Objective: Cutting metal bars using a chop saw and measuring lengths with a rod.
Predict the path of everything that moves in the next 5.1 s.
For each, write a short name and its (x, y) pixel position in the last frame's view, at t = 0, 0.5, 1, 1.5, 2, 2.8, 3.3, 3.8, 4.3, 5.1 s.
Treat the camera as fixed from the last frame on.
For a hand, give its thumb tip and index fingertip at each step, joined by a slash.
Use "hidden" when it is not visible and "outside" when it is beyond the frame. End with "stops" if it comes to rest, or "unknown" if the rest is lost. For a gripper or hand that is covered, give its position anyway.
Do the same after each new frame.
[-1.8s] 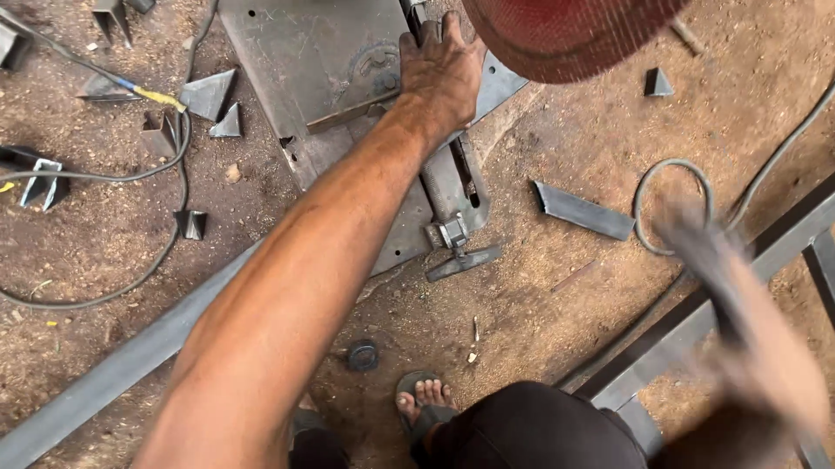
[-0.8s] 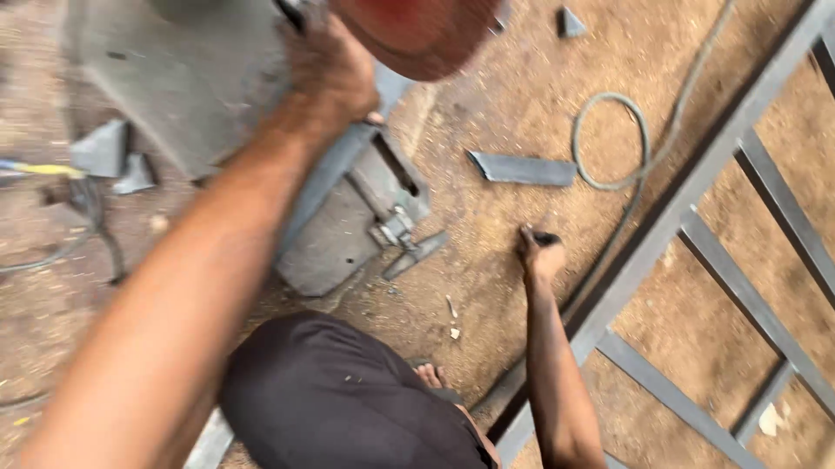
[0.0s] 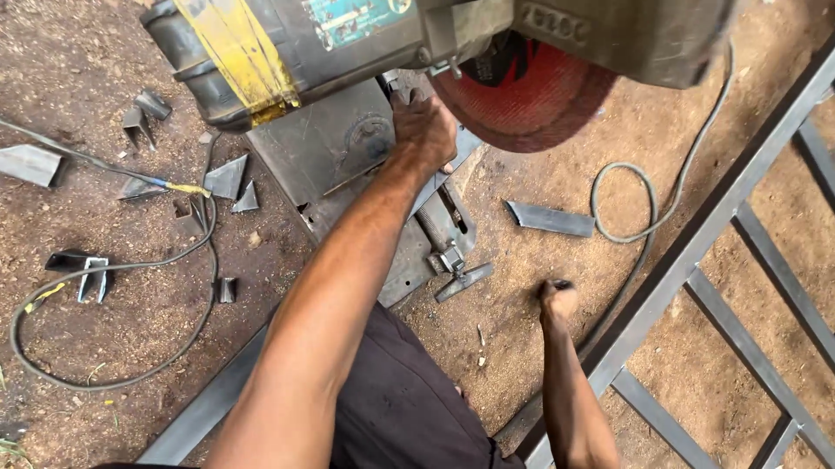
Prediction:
flat triangular metal template: (465, 143) (472, 145) (474, 141) (476, 144) (473, 149) (472, 147) (470, 148) (474, 150) (475, 151) (486, 138)
thin rusty marking rod: (529, 238) (477, 183) (471, 175) (473, 175) (471, 177) (472, 178) (471, 178) (474, 180) (472, 182) (479, 183)
left hand: (438, 132)/(442, 120) (442, 139)/(443, 145) (456, 149)/(446, 135) (452, 148)/(445, 126) (457, 139)/(450, 116) (452, 143)/(449, 128) (452, 149)/(448, 139) (450, 152)/(445, 131) (453, 134)/(458, 115) (453, 138)/(454, 106)
right hand: (556, 281)/(552, 281) (446, 199)/(454, 190) (445, 192)/(454, 181) (445, 194)/(454, 182) (444, 196)/(452, 187) (445, 200)/(452, 187) (443, 197)/(452, 186) (445, 199)/(452, 187) (444, 199)/(451, 189) (477, 207)/(489, 180)

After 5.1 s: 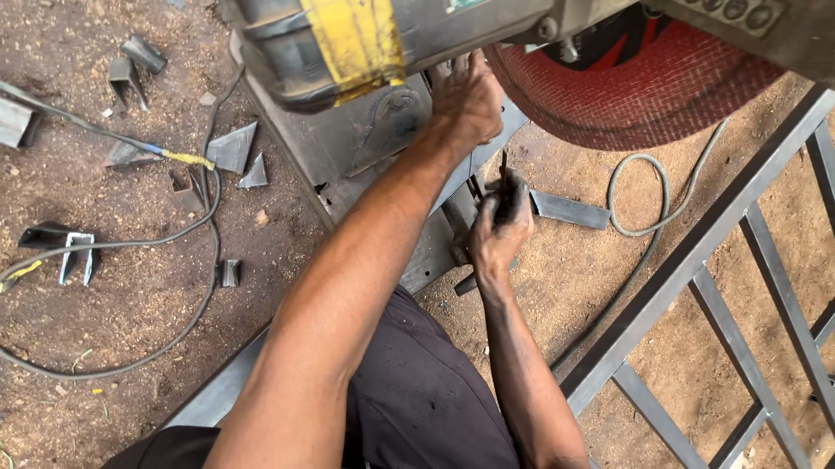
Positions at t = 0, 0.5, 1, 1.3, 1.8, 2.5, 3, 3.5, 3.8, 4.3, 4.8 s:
long gray metal bar: (248, 365) (262, 322) (234, 285) stops
flat triangular metal template: (509, 121) (496, 88) (501, 89) (499, 85) (491, 84) (497, 90) (493, 78) (480, 74) (491, 79) (486, 76) (488, 68)
left hand: (474, 119)/(477, 84) (515, 125)/(520, 115) (531, 140)/(534, 130) (532, 133)/(528, 117) (513, 134)/(516, 116) (526, 142)/(525, 147) (517, 115)/(516, 117) (508, 114)/(502, 123) (519, 119)/(512, 130) (513, 115)/(509, 112) (506, 117)/(503, 117)
right hand: (498, 195)/(513, 167) (468, 255)/(471, 232) (458, 224)/(466, 199) (502, 205)/(510, 178) (447, 168)/(458, 134) (454, 178)/(467, 137) (442, 188)/(461, 147) (449, 150)/(469, 110) (450, 168)/(469, 120) (452, 157)/(466, 115) (457, 142)/(472, 100)

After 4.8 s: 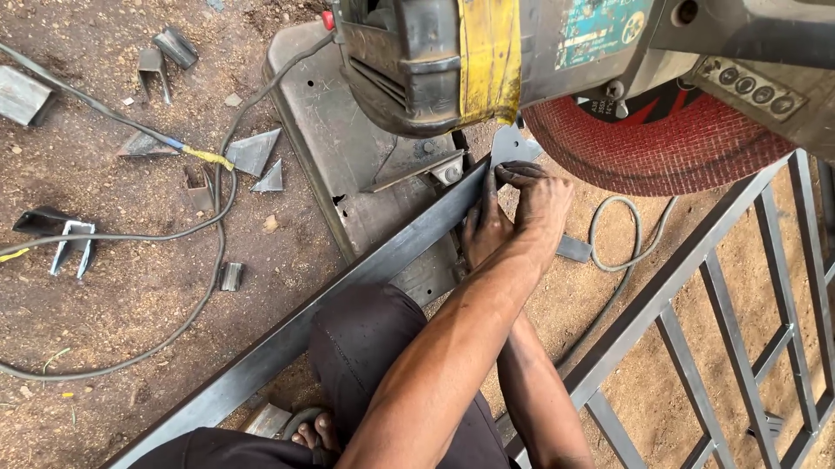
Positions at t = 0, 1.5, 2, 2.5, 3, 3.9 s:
flat triangular metal template: (513, 147) (516, 283) (480, 375) stops
thin rusty marking rod: hidden hidden (495, 374) (483, 386) stops
small round tape measure: hidden (319, 420) (336, 423) (359, 442) (344, 434) (269, 410)
left hand: (520, 190)/(517, 189) (322, 455)/(318, 410) (347, 421)/(355, 399) (350, 448)/(351, 399) (350, 448)/(344, 405) (289, 396)/(264, 380)
right hand: (474, 209)/(493, 173) (506, 280)/(503, 297) (458, 384)/(458, 371) (375, 444)/(371, 421) (452, 385)/(457, 382) (539, 207)/(537, 217)

